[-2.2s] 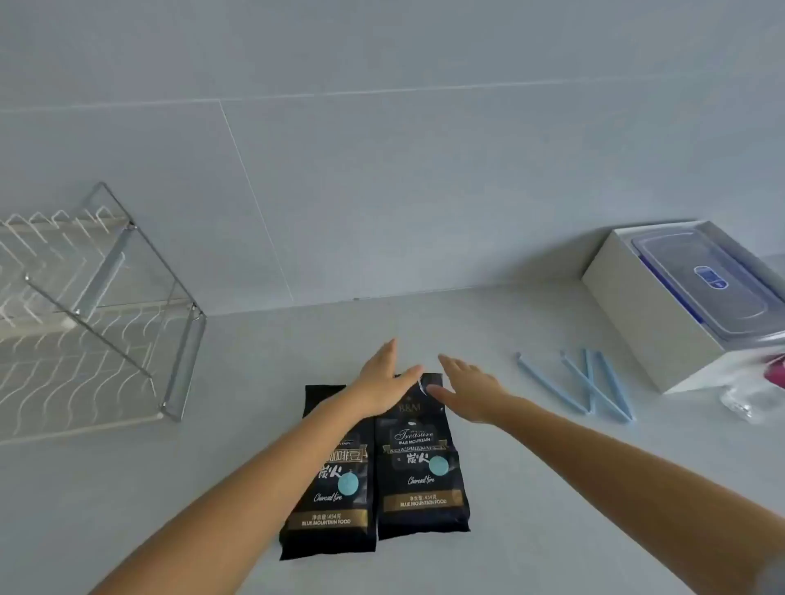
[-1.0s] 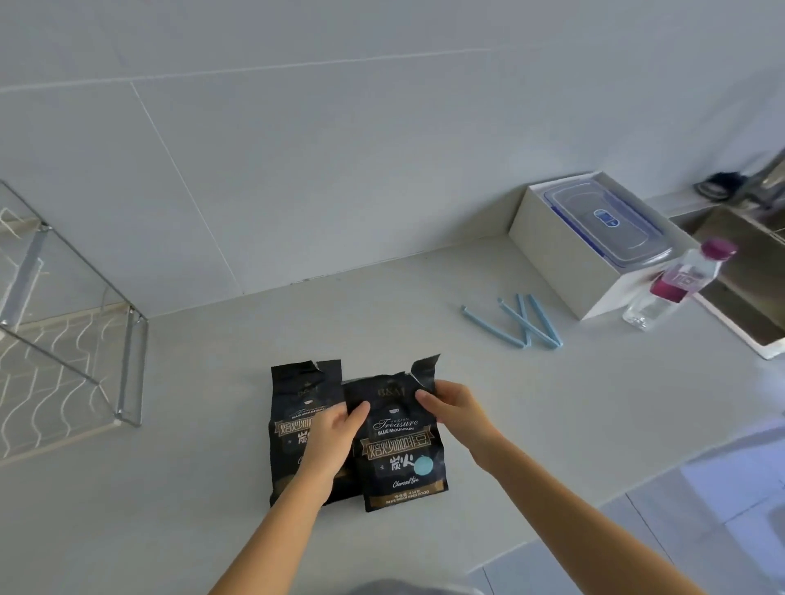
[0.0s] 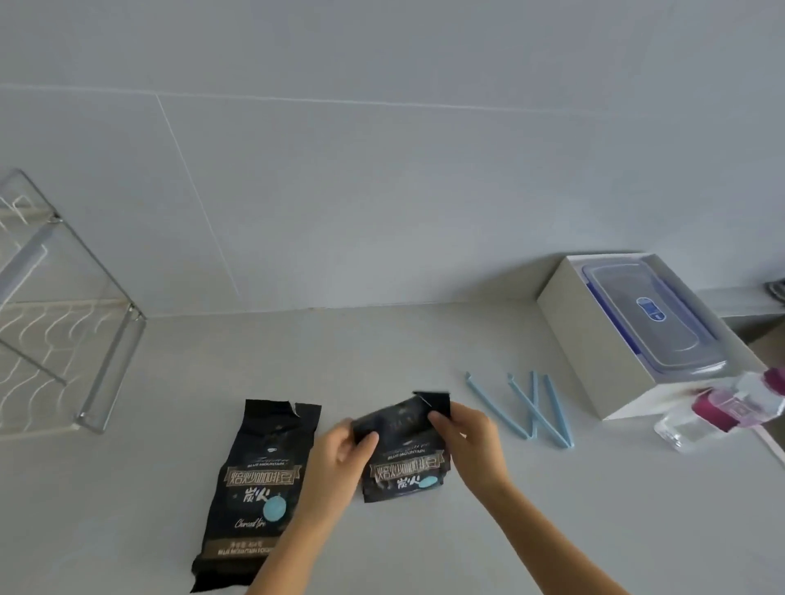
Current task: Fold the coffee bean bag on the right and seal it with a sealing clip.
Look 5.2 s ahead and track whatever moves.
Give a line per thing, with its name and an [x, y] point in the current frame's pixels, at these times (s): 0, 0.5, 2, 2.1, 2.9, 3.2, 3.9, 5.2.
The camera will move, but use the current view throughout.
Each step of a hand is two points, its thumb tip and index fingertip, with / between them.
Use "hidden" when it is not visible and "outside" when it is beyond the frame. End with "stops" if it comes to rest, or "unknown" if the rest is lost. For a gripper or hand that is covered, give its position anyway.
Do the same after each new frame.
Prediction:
black coffee bean bag: [404, 451] [411, 449] [420, 456] [426, 461] [429, 494] [428, 504] [423, 486] [425, 485]
light blue sealing clip: [515, 406] [515, 406] [515, 406] [515, 406] [515, 406] [515, 406] [515, 406] [468, 439]
left hand: [375, 432]/[378, 436] [394, 452]/[393, 443] [363, 455]/[380, 458] [349, 448]/[367, 438] [408, 498]/[409, 471] [416, 517]/[422, 490] [410, 475]/[408, 466] [408, 470]/[402, 462]
right hand: [430, 414]/[436, 436] [420, 451]/[420, 439] [454, 454]/[450, 452] [457, 459]/[454, 454] [459, 502]/[485, 440] [449, 520]/[441, 488] [464, 456]/[451, 446] [505, 478]/[510, 465]

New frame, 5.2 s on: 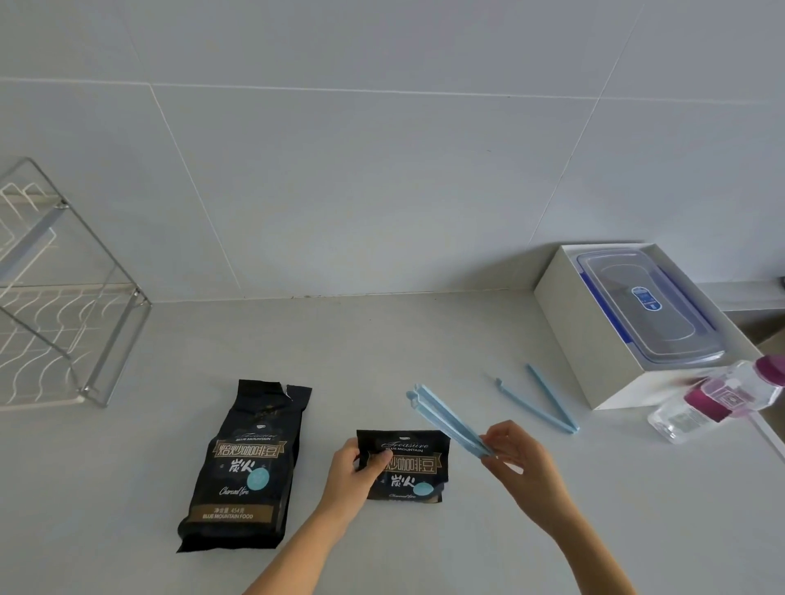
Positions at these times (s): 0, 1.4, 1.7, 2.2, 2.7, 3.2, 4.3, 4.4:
black coffee bean bag: [406, 466] [399, 474] [387, 476] [389, 471] [395, 472] [388, 475] [392, 483] [391, 483]
light blue sealing clip: [449, 422] [385, 460] [364, 459] [388, 448] [391, 455] [397, 462] [399, 469] [400, 470]
left hand: [389, 450]/[384, 443] [386, 455]/[385, 453] [384, 454]/[385, 455] [374, 459]/[377, 458] [366, 466]/[364, 471] [350, 455]/[361, 449] [351, 472]/[358, 477] [352, 472]/[359, 479]
right hand: [483, 460]/[487, 446] [398, 464]/[396, 438] [363, 459]/[375, 439] [338, 455]/[358, 445] [348, 458]/[367, 448] [351, 463]/[374, 454] [344, 477]/[363, 467] [346, 480]/[366, 468]

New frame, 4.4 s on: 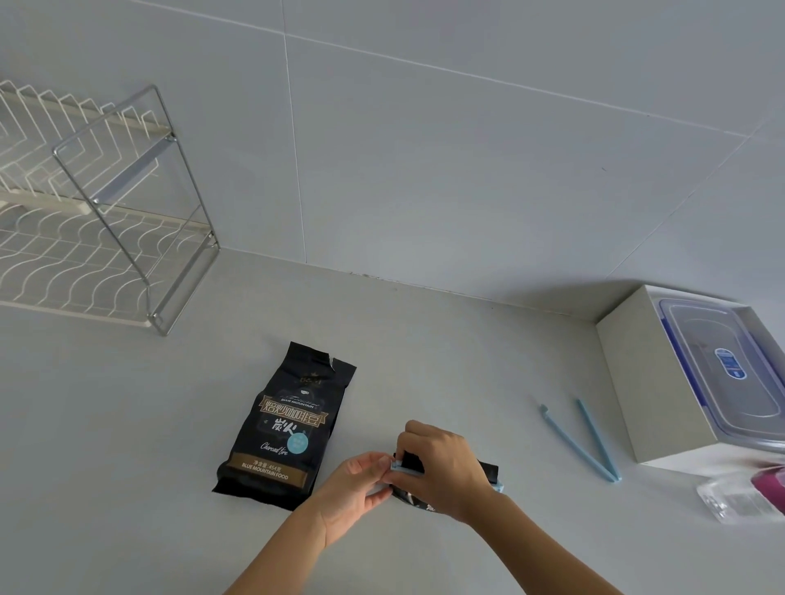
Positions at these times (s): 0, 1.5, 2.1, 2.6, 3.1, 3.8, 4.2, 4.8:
black coffee bean bag: [429, 485] [420, 506] [450, 517] [464, 515] [464, 497] [450, 494] [452, 494] [438, 485]
light blue sealing clip: [446, 476] [444, 486] [468, 496] [470, 490] [454, 488] [433, 486] [435, 484] [441, 477]
left hand: [397, 464]/[397, 471] [402, 446]/[391, 464] [475, 473]/[475, 465] [473, 488]/[467, 490] [476, 479]/[470, 473] [490, 497]/[487, 498] [488, 500]/[496, 501] [442, 468]/[451, 464]
right hand: [384, 468]/[405, 462] [398, 466]/[405, 474] [493, 466]/[476, 468] [492, 462]/[473, 456] [481, 450]/[466, 450] [489, 470]/[462, 465] [492, 469]/[461, 469] [432, 457]/[432, 450]

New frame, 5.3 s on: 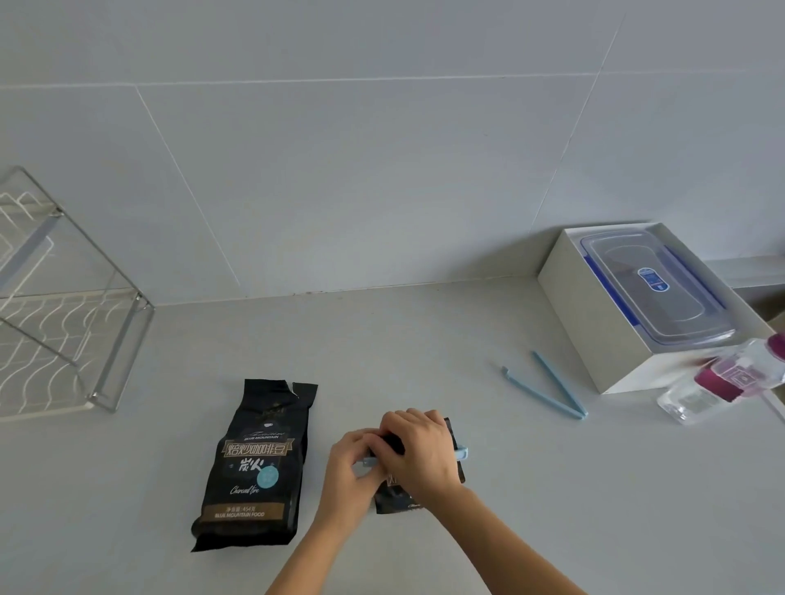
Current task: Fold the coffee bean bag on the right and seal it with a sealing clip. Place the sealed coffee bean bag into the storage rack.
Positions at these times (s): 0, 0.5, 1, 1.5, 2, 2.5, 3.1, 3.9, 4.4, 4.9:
black coffee bean bag: [408, 476] [413, 479] [414, 473] [414, 450] [392, 422] [270, 362] outside outside outside outside
light blue sealing clip: [413, 459] [423, 472] [410, 461] [412, 430] [389, 397] [247, 336] outside outside outside outside
left hand: [390, 459]/[398, 441] [405, 464]/[411, 444] [389, 458]/[370, 425] [389, 435]/[383, 433] [363, 430]/[358, 416] [194, 378]/[200, 360] outside outside outside [77, 343]/[28, 273]
right hand: [371, 432]/[387, 446] [387, 432]/[404, 453] [438, 398]/[433, 407] [438, 448]/[436, 432] [421, 408]/[413, 405] [278, 361]/[281, 342] outside outside outside [97, 323]/[122, 270]

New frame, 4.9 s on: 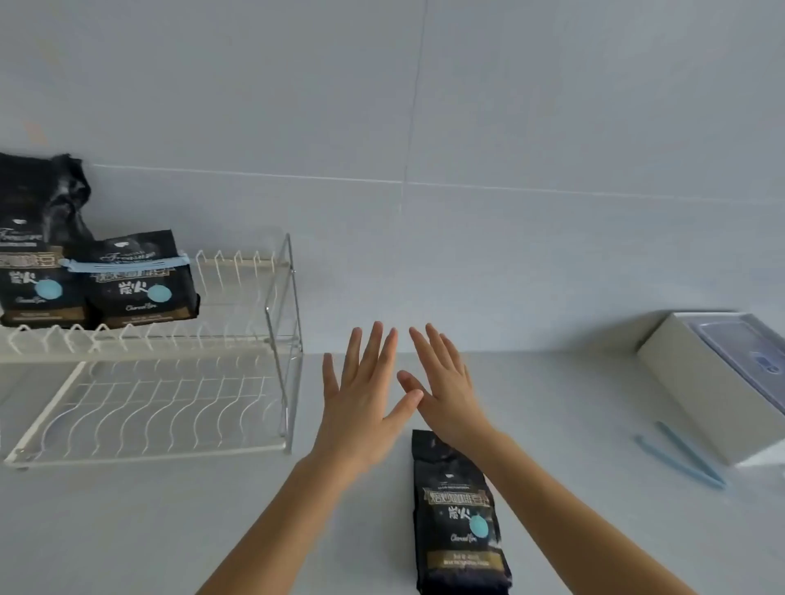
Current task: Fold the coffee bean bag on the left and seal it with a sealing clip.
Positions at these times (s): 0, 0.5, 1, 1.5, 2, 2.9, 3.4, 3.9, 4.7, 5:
black coffee bean bag: [456, 513] [463, 512] [508, 521] [584, 451] [583, 472] [584, 466] [595, 466] [580, 486] [568, 478] [567, 477]
light blue sealing clip: [686, 456] [686, 456] [686, 456] [686, 456] [686, 456] [686, 456] [686, 456] [686, 456] [684, 468] [616, 436]
left hand: [417, 384]/[391, 324] [462, 488]/[438, 481] [514, 492]/[493, 480] [561, 446]/[569, 441] [551, 447]/[556, 449] [559, 454]/[563, 459] [569, 453]/[575, 436] [563, 476]/[567, 474] [553, 460]/[546, 454] [552, 459]/[542, 453]
right hand: [399, 368]/[411, 325] [494, 475]/[491, 467] [521, 487]/[518, 489] [578, 450]/[581, 438] [579, 452]/[576, 443] [597, 465]/[593, 451] [614, 459]/[619, 450] [600, 476]/[600, 478] [707, 504]/[702, 488] [647, 472]/[647, 465]

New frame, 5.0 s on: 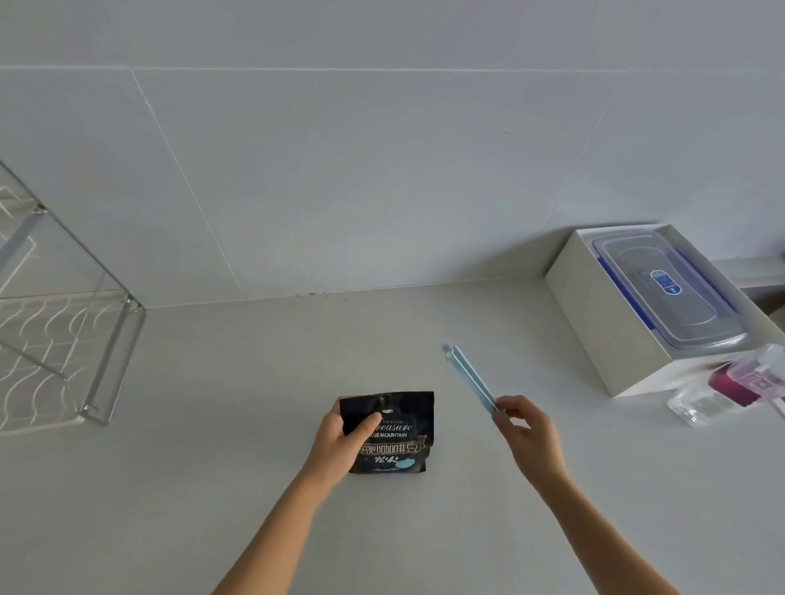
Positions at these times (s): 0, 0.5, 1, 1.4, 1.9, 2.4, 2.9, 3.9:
black coffee bean bag: [390, 433] [391, 439] [383, 443] [364, 454] [356, 459] [363, 458] [367, 454] [375, 461]
light blue sealing clip: [472, 379] [397, 414] [362, 408] [364, 419] [364, 422] [374, 428] [380, 423] [360, 435]
left hand: [376, 415]/[373, 407] [378, 414]/[376, 400] [380, 417]/[376, 400] [356, 438]/[355, 436] [310, 418]/[323, 415] [319, 417]/[340, 430] [326, 407]/[337, 417] [340, 417]/[360, 421]
right hand: [494, 418]/[490, 411] [439, 413]/[437, 405] [373, 416]/[363, 379] [323, 431]/[328, 419] [324, 432]/[325, 423] [319, 438]/[336, 429] [331, 416]/[337, 413] [333, 442]/[362, 424]

